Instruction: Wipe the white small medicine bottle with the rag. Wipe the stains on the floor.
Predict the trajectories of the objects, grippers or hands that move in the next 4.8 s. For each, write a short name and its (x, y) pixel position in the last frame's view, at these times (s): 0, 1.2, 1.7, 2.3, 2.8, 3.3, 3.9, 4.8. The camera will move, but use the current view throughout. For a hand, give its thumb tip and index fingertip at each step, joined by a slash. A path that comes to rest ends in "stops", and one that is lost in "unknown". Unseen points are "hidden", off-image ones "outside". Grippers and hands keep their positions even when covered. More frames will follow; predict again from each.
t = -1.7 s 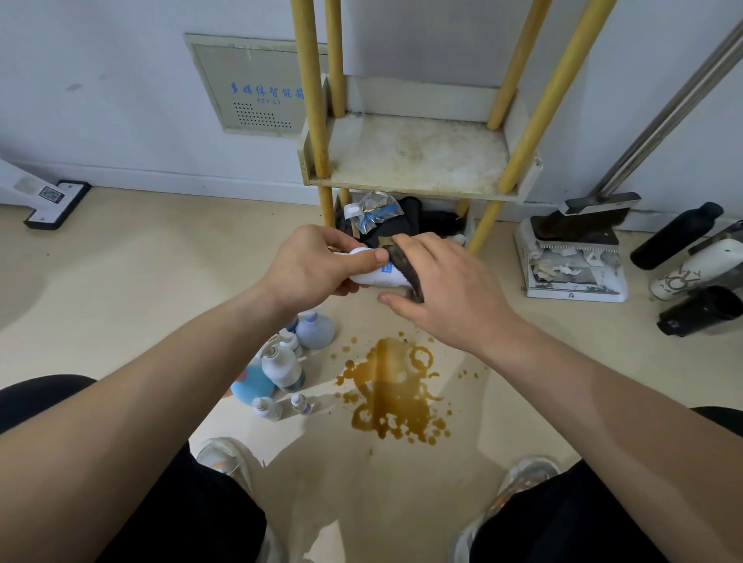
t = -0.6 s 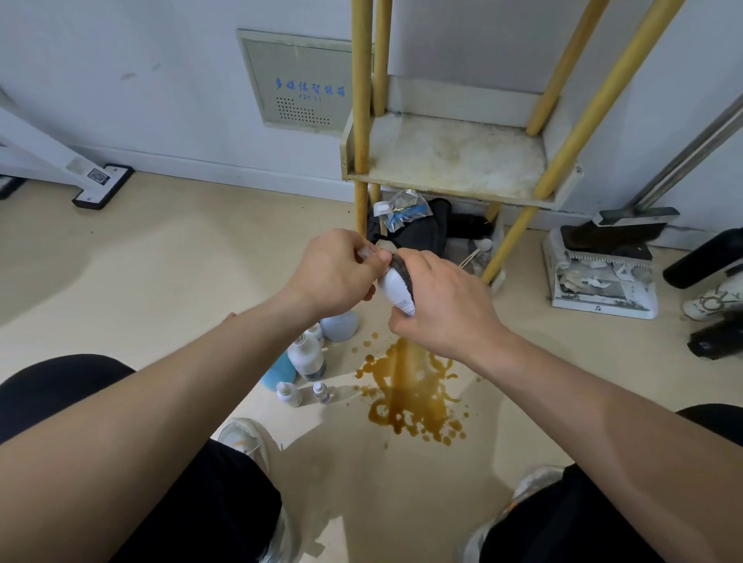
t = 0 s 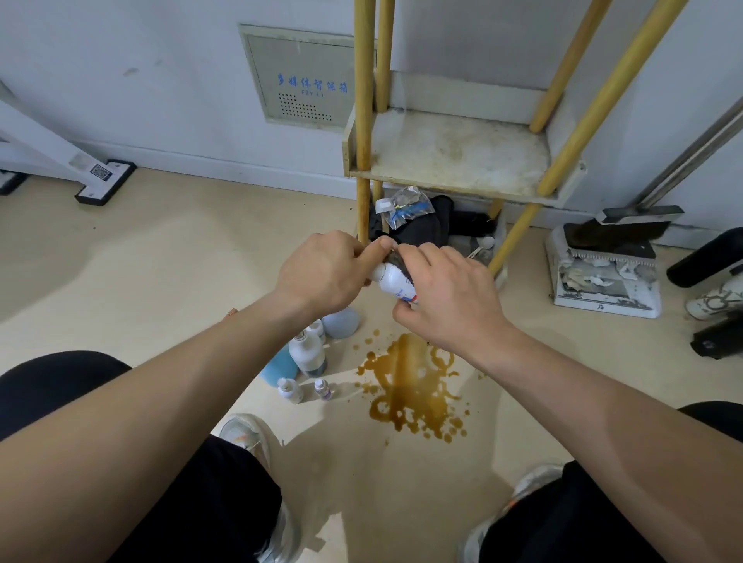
dark brown rag: (398, 260) (364, 321) (372, 357) (419, 359) (429, 358) (466, 373) (395, 435) (374, 371)
small white medicine bottle with blue label: (395, 282) (324, 348) hidden hidden (336, 409) (339, 408) (341, 409) (335, 408)
left hand: (390, 237)/(364, 280) (326, 345)/(310, 346) (297, 407)/(295, 402) (316, 403)/(313, 402) (337, 407)/(329, 408) (336, 404)/(328, 404) (337, 405)/(328, 404) (330, 410)/(322, 409)
right hand: (407, 304)/(409, 262) (371, 333)/(359, 316) (379, 365)/(371, 354) (413, 358)/(419, 342) (393, 374)/(408, 352) (446, 398)/(445, 372) (402, 433)/(390, 418) (366, 398)/(358, 371)

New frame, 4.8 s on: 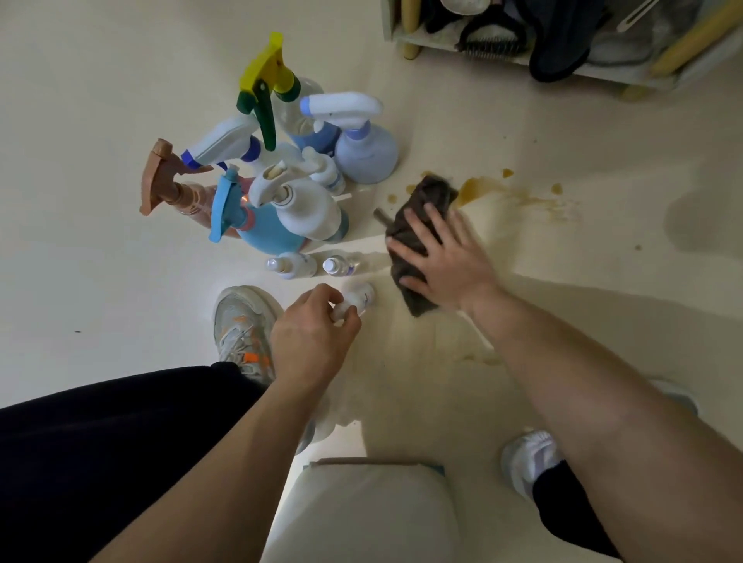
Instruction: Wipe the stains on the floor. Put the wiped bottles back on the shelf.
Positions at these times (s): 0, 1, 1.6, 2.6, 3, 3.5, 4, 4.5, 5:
dark brown rag: (418, 238) (482, 211) (458, 150) (440, 341) (391, 327) (407, 254) (386, 291) (402, 267) (426, 231)
small white medicine bottle with blue label: (354, 301) (366, 307) (367, 298) (350, 326) (331, 320) (309, 312) (312, 307) (260, 325) (223, 299)
small bottle with purple label: (339, 266) (339, 266) (339, 266) (339, 266) (339, 266) (335, 265) (345, 264) (357, 247) (374, 222)
white spray bottle with teal base: (309, 209) (309, 209) (309, 209) (309, 209) (309, 209) (309, 209) (309, 209) (299, 221) (341, 214)
left hand: (347, 305)/(336, 302) (360, 306)/(350, 302) (366, 299)/(355, 297) (349, 321)/(337, 312) (284, 330)/(277, 327) (276, 293)/(279, 269) (283, 306)/(283, 294) (211, 298)/(219, 287) (164, 250)/(179, 224)
right hand: (403, 276)/(394, 236) (449, 238)/(460, 195) (414, 198)/(414, 161) (446, 350)/(452, 318) (358, 301)/(379, 300) (331, 270)/(333, 263) (323, 272)/(347, 251) (313, 219)/(301, 196) (353, 235)/(367, 204)

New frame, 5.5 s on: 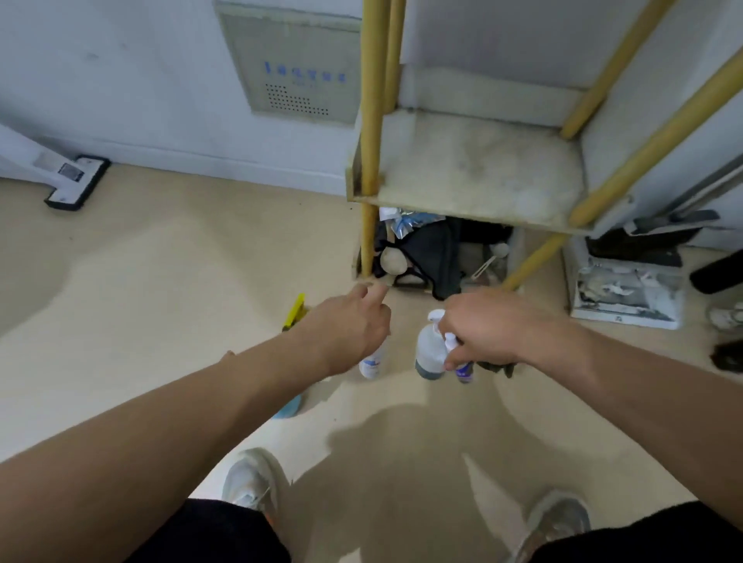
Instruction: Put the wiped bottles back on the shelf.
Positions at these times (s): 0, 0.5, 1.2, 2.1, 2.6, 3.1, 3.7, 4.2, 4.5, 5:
dark brown rag: (497, 367) outside hidden outside hidden outside outside (736, 29) (395, 341) hidden
small white medicine bottle with blue label: (371, 362) (493, 188) outside outside outside outside outside stops
small bottle with purple label: (460, 361) outside hidden outside outside outside outside outside stops
white spray bottle with teal base: (432, 349) (596, 166) outside outside outside stops
blue spray bottle with pink trigger: (289, 406) (289, 406) (289, 406) (289, 406) (289, 406) (289, 406) (289, 406) (289, 406) (289, 406) (287, 385)
left hand: (365, 318)/(363, 319) (401, 83)/(450, 59) outside outside outside outside outside (251, 103)/(230, 118) (241, 366)/(224, 336) (273, 392)/(258, 384)
right hand: (447, 361)/(472, 341) outside unknown

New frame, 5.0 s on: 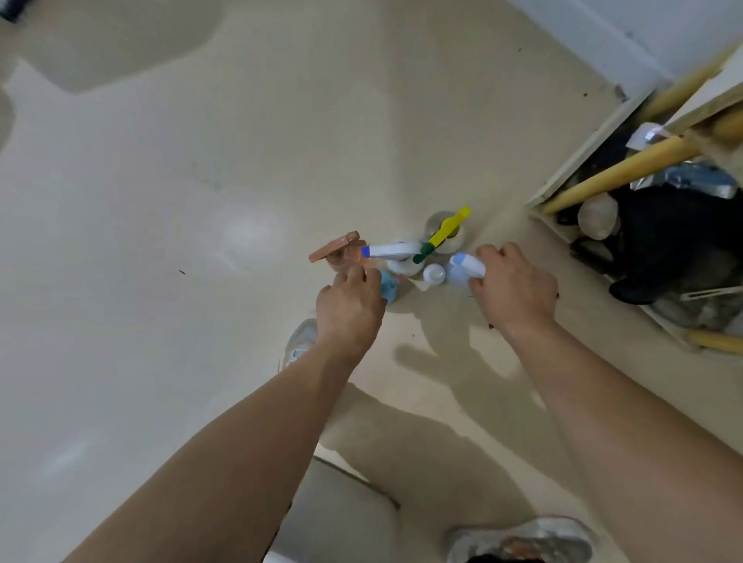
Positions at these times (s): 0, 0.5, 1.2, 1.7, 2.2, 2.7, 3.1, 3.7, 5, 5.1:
blue spray bottle with pink trigger: (387, 287) (404, 294) (400, 287) (381, 330) hidden hidden hidden hidden hidden hidden
lavender spray bottle: (462, 272) (464, 274) (465, 275) (537, 343) hidden hidden hidden hidden hidden hidden
spray bottle with yellow-green head: (443, 231) (443, 231) (453, 232) (537, 281) hidden hidden hidden hidden hidden hidden
white spray bottle with dark blue nozzle: (398, 255) (398, 255) (406, 248) (390, 279) hidden hidden hidden hidden hidden hidden
left hand: (375, 299)/(364, 282) (386, 299)/(382, 298) (379, 281)/(384, 276) (363, 326)/(365, 311) unknown
right hand: (482, 277)/(488, 266) (488, 252)/(492, 260) (488, 248)/(488, 251) (579, 323)/(582, 310) unknown

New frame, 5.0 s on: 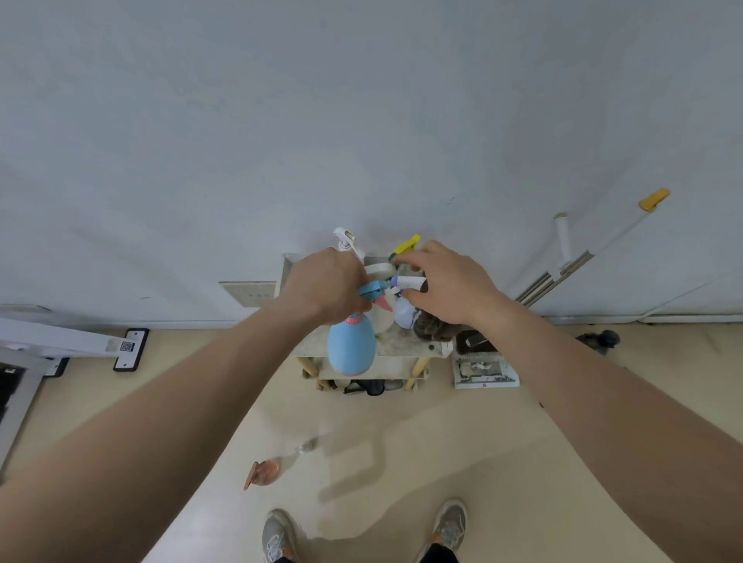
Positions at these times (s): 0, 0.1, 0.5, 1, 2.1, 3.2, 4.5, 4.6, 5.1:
dark brown rag: (432, 326) (424, 324) (431, 347) (423, 345) (416, 359) (312, 465) (327, 446) (344, 429) (401, 397)
blue spray bottle with pink trigger: (351, 342) (350, 353) (345, 369) (325, 327) (338, 322) hidden (333, 323) stops
white spray bottle with dark blue nozzle: (380, 304) (383, 311) (386, 349) (396, 334) (378, 325) stops
orange-brown spray bottle: (264, 471) (264, 471) (264, 471) (264, 471) hidden (262, 471) (216, 434) (228, 410) (255, 308)
small white pump bottle: (309, 445) (309, 445) (309, 445) (309, 445) (309, 445) (304, 448) (299, 428) (316, 411) (370, 376)
left hand: (367, 298)/(354, 289) (369, 311)/(360, 299) (341, 334)/(336, 320) (313, 310)/(309, 308) (332, 303)/(326, 282) (252, 477)/(246, 475) (194, 433)/(184, 434) (203, 409)/(197, 404) (241, 288)/(236, 281)
right hand: (402, 288)/(394, 262) (394, 292)/(385, 276) (394, 315)/(400, 309) (404, 307)/(409, 305) (406, 325)/(413, 307) (301, 449)/(300, 446) (292, 416)/(290, 406) (310, 400)/(307, 388) (372, 360)/(370, 352)

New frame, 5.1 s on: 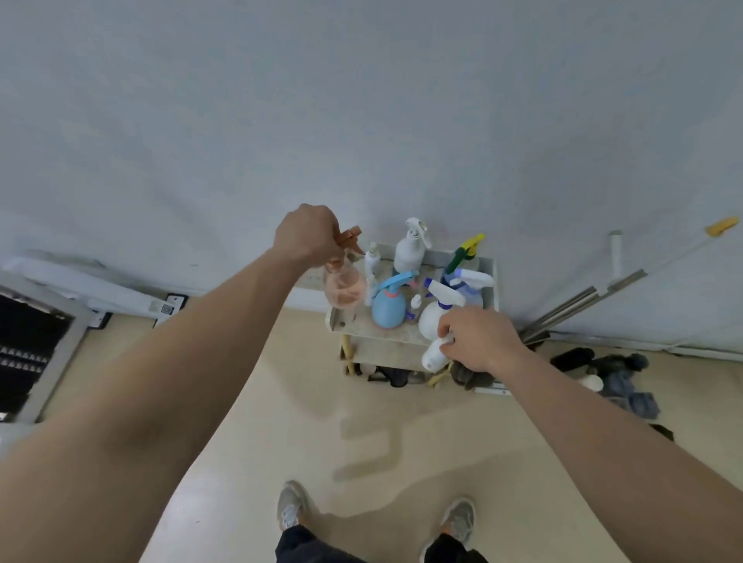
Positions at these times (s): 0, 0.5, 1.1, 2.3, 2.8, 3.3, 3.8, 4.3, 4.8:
dark brown rag: (470, 375) (458, 361) (483, 258) (450, 279) (447, 278) (495, 271) (506, 367) (530, 405) (528, 413)
orange-brown spray bottle: (344, 279) (354, 259) (362, 257) (361, 265) (360, 265) (373, 243) (367, 269) stops
small white pump bottle: (437, 354) (426, 336) (443, 245) (421, 262) (421, 279) (431, 270) hidden hidden hidden
left hand: (335, 259)/(331, 252) (343, 244)/(343, 241) (353, 242)/(353, 240) (358, 245)/(358, 240) (357, 243)/(352, 240) (374, 251)/(374, 240) (484, 353)/(487, 335) (515, 379)/(516, 379) (498, 391)/(499, 389)
right hand: (446, 338)/(442, 332) (434, 325)/(431, 319) (455, 233)/(450, 227) (435, 256)/(437, 250) (439, 255)/(438, 250) (480, 245)/(483, 239) (483, 314)/(488, 325) (531, 387)/(529, 359) (570, 400)/(557, 374)

